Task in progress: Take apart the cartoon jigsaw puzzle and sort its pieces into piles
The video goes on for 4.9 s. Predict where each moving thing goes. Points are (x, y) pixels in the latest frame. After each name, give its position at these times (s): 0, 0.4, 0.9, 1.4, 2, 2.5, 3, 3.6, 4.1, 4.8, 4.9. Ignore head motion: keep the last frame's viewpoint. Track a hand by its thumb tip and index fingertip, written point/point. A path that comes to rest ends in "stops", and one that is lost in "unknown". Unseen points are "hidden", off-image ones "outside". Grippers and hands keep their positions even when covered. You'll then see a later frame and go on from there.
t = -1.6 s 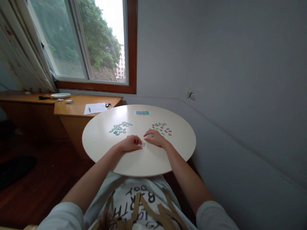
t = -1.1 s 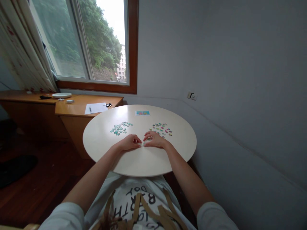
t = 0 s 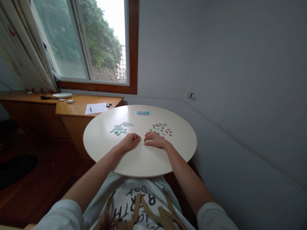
teal jigsaw piece: (141, 140) (140, 140) (140, 140) (132, 133) (111, 134) stops
left hand: (139, 138)/(141, 140) (138, 138)/(140, 140) (137, 138)/(140, 138) (130, 132)/(133, 132) (109, 133)/(111, 132) (108, 134)/(109, 133) (108, 134)/(109, 133) (119, 135)/(121, 134) (120, 135)/(122, 134) (129, 140)/(130, 141) (130, 141)/(131, 140)

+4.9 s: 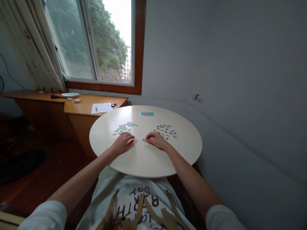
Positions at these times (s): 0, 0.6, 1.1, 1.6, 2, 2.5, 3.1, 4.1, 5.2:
teal jigsaw piece: (144, 140) (138, 142) (131, 135) (111, 130) (113, 129) (113, 129) (113, 129) (113, 129) hidden
left hand: (134, 141)/(135, 140) (137, 143)/(138, 143) (132, 137)/(131, 136) (112, 130)/(110, 130) (113, 129)/(111, 129) (114, 128)/(113, 128) (133, 136)/(135, 136) (139, 133)/(137, 130) (123, 133)/(116, 126)
right hand: (146, 141)/(146, 141) (139, 142)/(140, 142) (153, 137)/(153, 137) (153, 141)/(153, 140) (153, 142)/(153, 141) (152, 142)/(151, 142) (147, 138)/(145, 138) (155, 139)/(155, 131) (165, 135)/(170, 128)

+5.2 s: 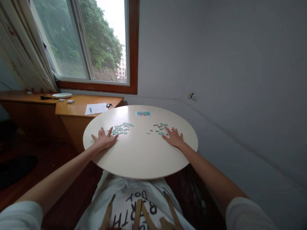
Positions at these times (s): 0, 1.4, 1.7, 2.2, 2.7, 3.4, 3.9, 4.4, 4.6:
left hand: (119, 134)/(112, 127) (136, 141)/(134, 134) unknown
right hand: (162, 135)/(166, 128) (145, 138)/(144, 133) (149, 132)/(151, 129) (146, 134)/(148, 124) unknown

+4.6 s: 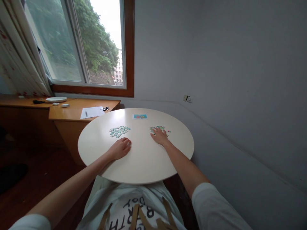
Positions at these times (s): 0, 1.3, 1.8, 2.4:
left hand: (130, 146)/(131, 145) (129, 146)/(131, 145) (133, 145)/(136, 143) (142, 142)/(147, 138)

